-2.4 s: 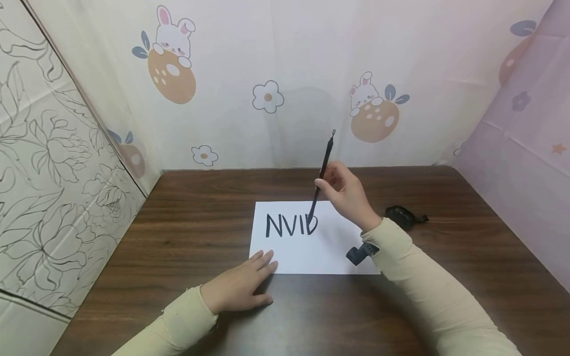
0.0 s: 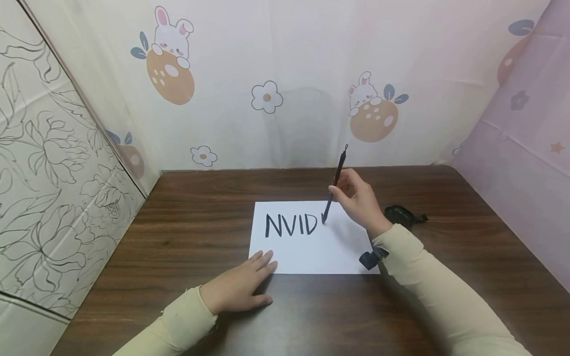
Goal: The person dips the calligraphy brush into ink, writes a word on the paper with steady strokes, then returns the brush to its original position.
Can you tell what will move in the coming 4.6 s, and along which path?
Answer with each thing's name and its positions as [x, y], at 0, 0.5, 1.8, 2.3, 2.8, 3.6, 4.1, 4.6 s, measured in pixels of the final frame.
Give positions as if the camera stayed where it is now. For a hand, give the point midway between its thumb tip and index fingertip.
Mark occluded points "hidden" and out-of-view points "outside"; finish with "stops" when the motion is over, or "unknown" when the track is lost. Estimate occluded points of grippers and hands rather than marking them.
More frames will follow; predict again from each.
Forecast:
black calligraphy brush: [334, 187] [334, 191] [347, 175] [345, 178] [344, 184] [341, 194] [340, 196] [358, 176]
right hand: [341, 184] [340, 189] [353, 175] [352, 179] [351, 183] [347, 194] [348, 195] [365, 175]

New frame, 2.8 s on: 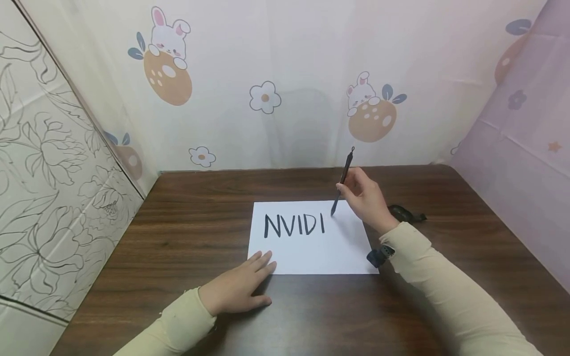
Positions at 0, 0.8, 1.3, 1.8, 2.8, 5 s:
black calligraphy brush: [342, 184] [339, 195] [338, 196] [356, 176] [359, 181] [361, 182]
right hand: [349, 183] [345, 195] [346, 195] [363, 176] [367, 179] [369, 179]

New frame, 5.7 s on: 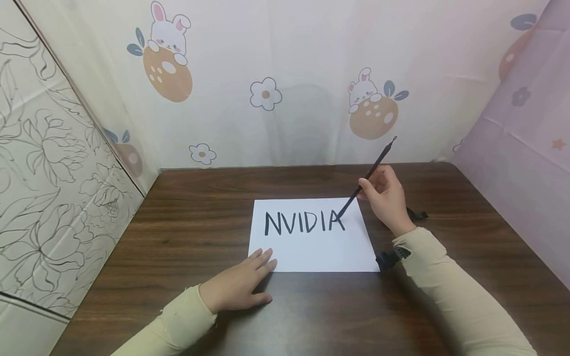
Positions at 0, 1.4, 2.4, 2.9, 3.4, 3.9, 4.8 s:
black calligraphy brush: [365, 181] [371, 178] [419, 143] [442, 141] [439, 158] [433, 176] [421, 197]
right hand: [373, 179] [382, 174] [429, 137] [453, 128] [451, 142] [444, 159] [433, 182]

